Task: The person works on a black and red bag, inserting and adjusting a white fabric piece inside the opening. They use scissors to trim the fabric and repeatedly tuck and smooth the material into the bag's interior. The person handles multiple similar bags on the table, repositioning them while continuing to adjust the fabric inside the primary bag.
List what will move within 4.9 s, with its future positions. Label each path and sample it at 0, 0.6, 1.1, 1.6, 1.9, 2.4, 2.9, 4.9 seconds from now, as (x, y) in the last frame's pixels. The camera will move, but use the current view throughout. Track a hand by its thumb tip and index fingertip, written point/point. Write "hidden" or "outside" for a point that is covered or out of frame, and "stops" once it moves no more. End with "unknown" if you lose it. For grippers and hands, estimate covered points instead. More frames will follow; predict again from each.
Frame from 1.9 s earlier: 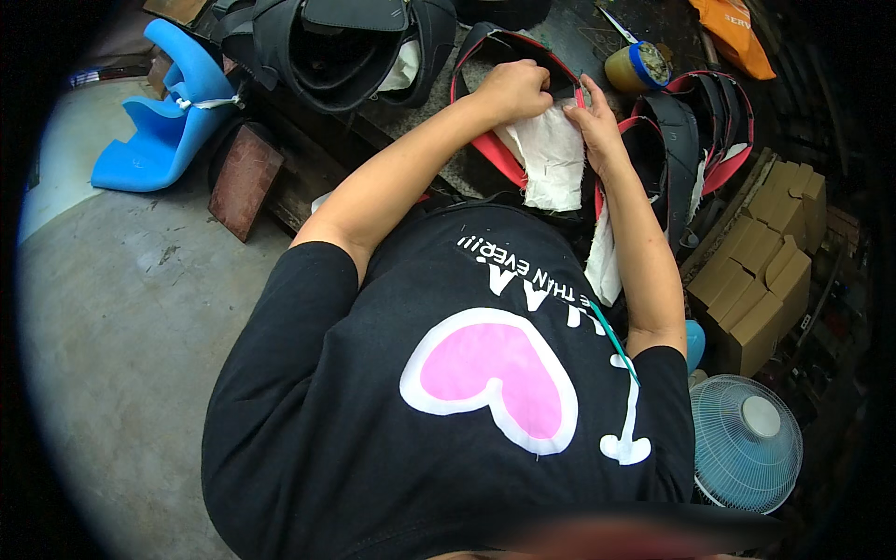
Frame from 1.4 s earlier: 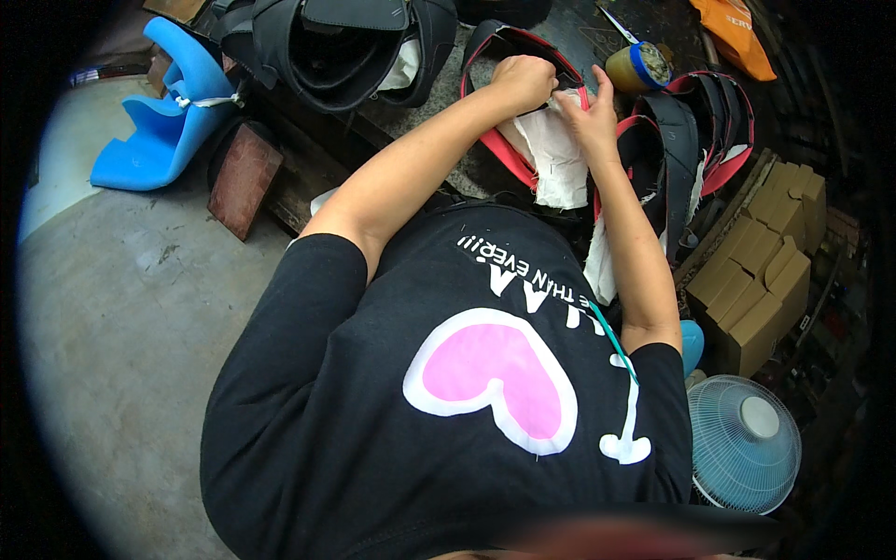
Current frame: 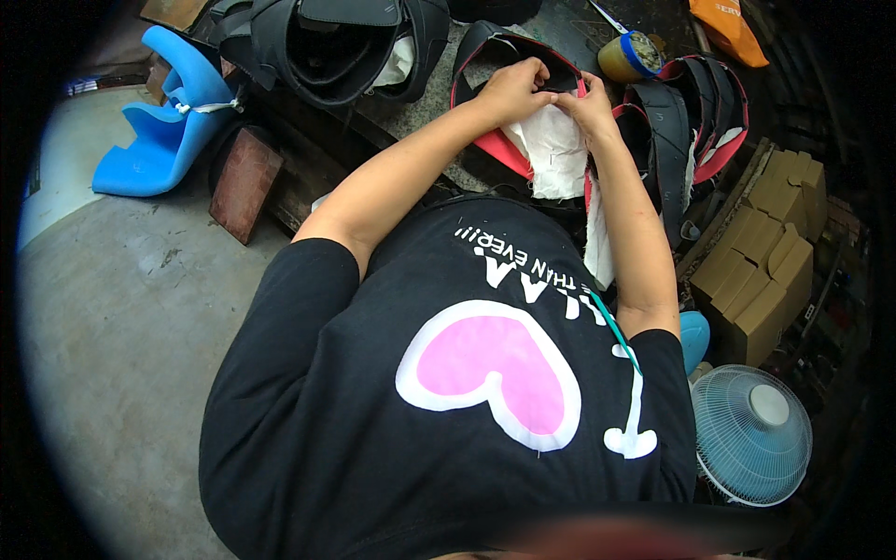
left hand: (553, 94)/(543, 84) (546, 133)/(550, 101) (561, 141)/(563, 101) (564, 130)/(558, 97) (565, 143)/(572, 106) (565, 134)/(567, 92) (562, 138)/(568, 95) (570, 161)/(572, 114)
right hand: (550, 96)/(578, 74) (577, 103)/(587, 72) (589, 72)/(590, 69) (582, 101)/(601, 70) (587, 108)/(609, 70) (579, 115)/(606, 72) (583, 101)/(626, 72) (577, 95)/(624, 78)

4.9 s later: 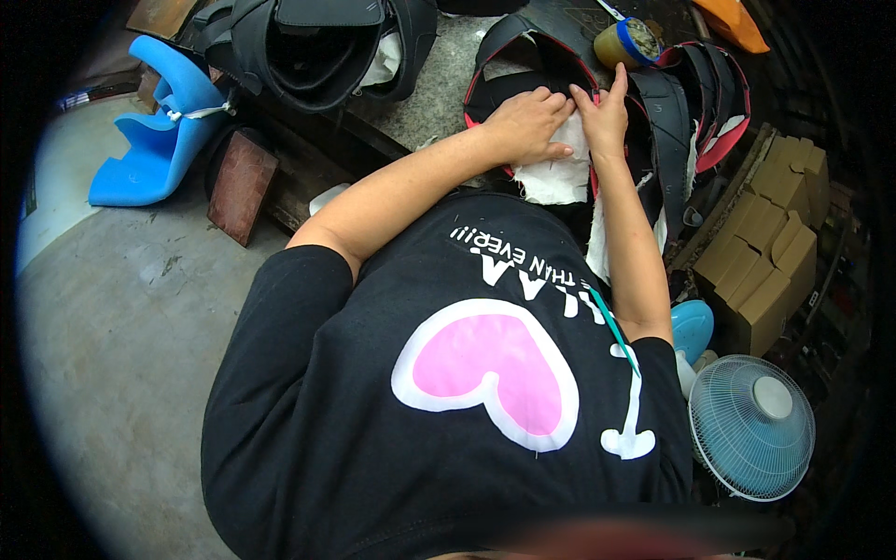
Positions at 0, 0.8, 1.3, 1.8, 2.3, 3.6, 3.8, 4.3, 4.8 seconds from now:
black and red bag piece with white fabric lining: (533, 91) (533, 84) (519, 58) (524, 60) (549, 59) (535, 52) stops
left hand: (569, 153)/(569, 105) (547, 100)/(553, 75) (482, 74)/(491, 56) (467, 63)/(463, 39) (503, 103)/(508, 85) (504, 69)/(507, 59) (511, 71)/(511, 63) (503, 84)/(509, 69) (527, 78)/(520, 59)
right hand: (574, 85)/(622, 66) (591, 70)/(630, 33) (538, 99)/(538, 65) (568, 112)/(576, 78) (614, 74)/(633, 26) (539, 83)/(541, 58) (539, 103)/(532, 84) (546, 97)/(554, 75) (543, 102)/(546, 80)

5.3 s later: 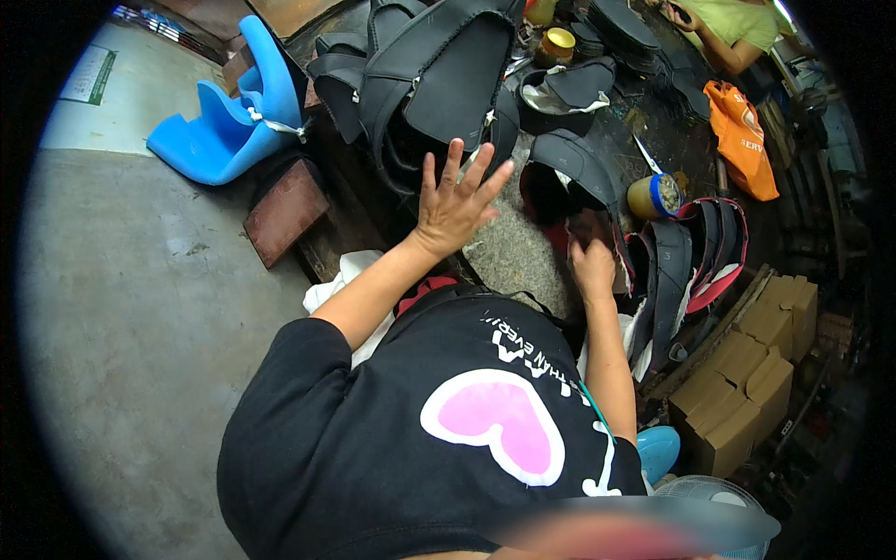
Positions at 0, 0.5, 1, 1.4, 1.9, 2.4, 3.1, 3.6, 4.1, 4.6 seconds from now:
black and red bag piece with white fabric lining: (575, 189) (575, 193) (581, 193) (574, 193) (573, 195) (575, 197) (575, 201) (579, 205) (569, 209) (568, 209)
stack of black bag pieces: (427, 92) (423, 99) (425, 97) (425, 97) (425, 100) (419, 84) (416, 109) stops
hammer with wooden handle: (721, 171) (721, 171) (721, 171) (721, 171) (721, 171) (721, 171) (721, 171) (722, 173) (723, 174) (708, 155)
left hand: (491, 203)/(507, 166) (461, 184)/(484, 142) (541, 241)/(564, 214) (510, 220)/(509, 204) (472, 184)/(416, 145) (438, 143)/(387, 112) (461, 210)/(424, 175) (533, 246)/(546, 208) (536, 251)/(539, 210) (537, 250)/(535, 212)
right hand: (571, 236)/(587, 210) (576, 233)/(585, 209) (565, 237)/(581, 217) (575, 237)/(586, 215) (573, 238)/(587, 210) (569, 244)/(584, 214) (555, 251)/(570, 222) (707, 168)/(711, 155) (715, 185)/(728, 193) (713, 180)/(722, 182)

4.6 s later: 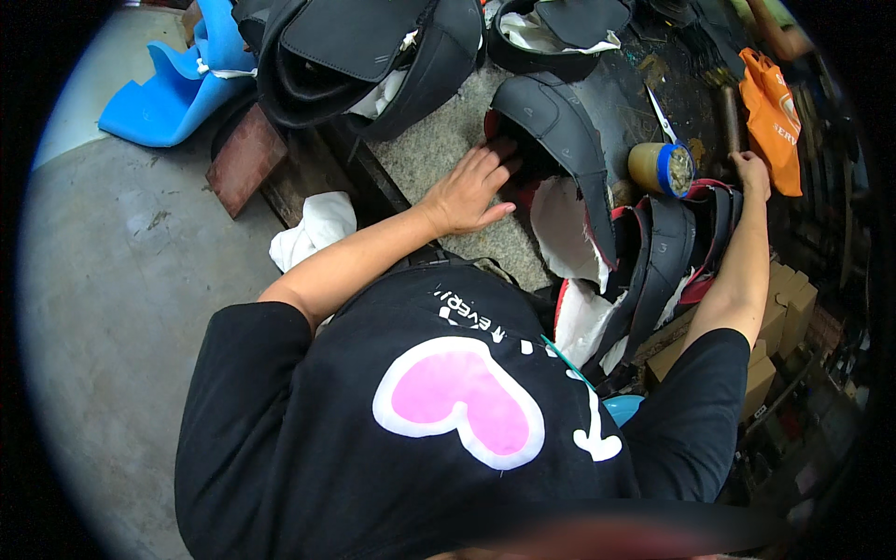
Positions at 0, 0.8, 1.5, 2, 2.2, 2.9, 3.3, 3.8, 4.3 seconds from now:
black and red bag piece with white fabric lining: (553, 165) (563, 154) (573, 157) (538, 165) (529, 168) (530, 167) (533, 167) (532, 168) (544, 166)
hammer with wooden handle: (731, 123) (678, 305) (645, 267) (618, 200) (601, 169) (589, 207) stops
left hand: (510, 209)/(511, 165) (503, 177)/(519, 163) (521, 152)/(502, 122) (477, 140)/(470, 107) (483, 141)/(471, 106) (502, 159)/(522, 150) (524, 171)/(550, 168) (538, 149)/(554, 143) (493, 163)/(507, 149)
right hand: (733, 152)/(742, 156) (669, 283)/(678, 250) (641, 232)/(680, 202) (611, 158)/(624, 126) (599, 147)/(616, 119) (569, 181)/(567, 163) (574, 177)/(575, 160) (563, 181)/(576, 148) (597, 164)/(629, 125)

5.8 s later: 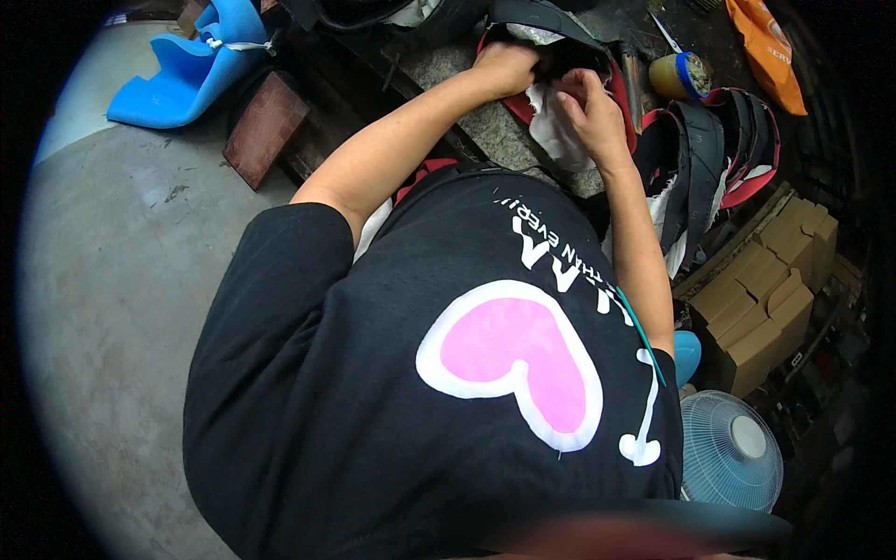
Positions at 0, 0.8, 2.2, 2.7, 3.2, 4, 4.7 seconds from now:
left hand: (529, 75)/(532, 66) (528, 81)/(540, 77) (532, 74)/(537, 70) (530, 82)/(523, 71) (511, 80)/(510, 78) (514, 95)/(509, 88) (512, 89)/(501, 79)
right hand: (560, 96)/(563, 78) (559, 100)/(560, 83) (545, 116)/(541, 101) (540, 117)/(535, 101) (534, 122)/(523, 110) (550, 120)/(543, 92) (544, 126)/(532, 98)

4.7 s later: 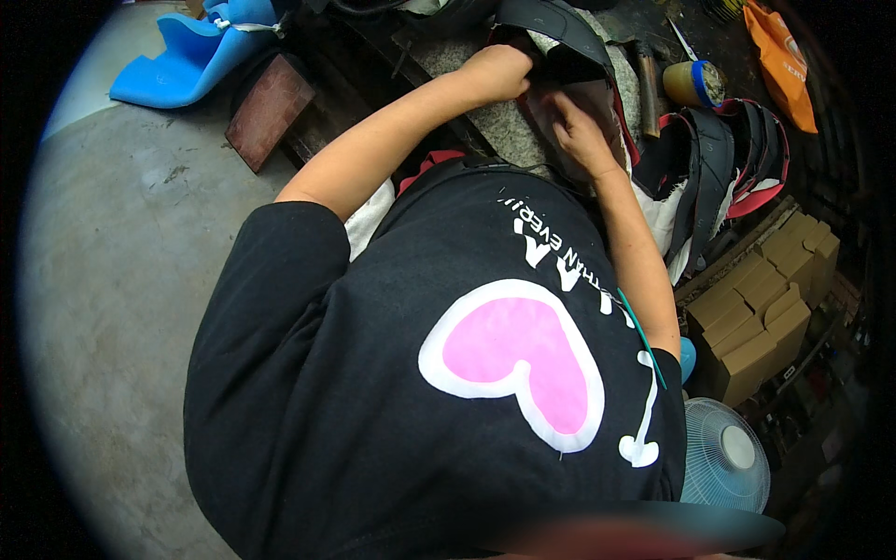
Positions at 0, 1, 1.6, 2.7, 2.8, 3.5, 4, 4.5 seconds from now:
left hand: (523, 84)/(513, 73) (529, 85)/(524, 79) (532, 119)/(542, 94) (519, 115)/(519, 106) (523, 121)/(524, 112) (539, 99)/(551, 81) (540, 107)/(551, 91) (549, 105)/(556, 88)
right hand: (553, 122)/(543, 94) (546, 128)/(532, 114) (589, 103)/(582, 87) (584, 98)/(574, 72) (579, 99)/(570, 71) (569, 105)/(572, 98) (567, 103)/(568, 95) (574, 103)/(577, 98)

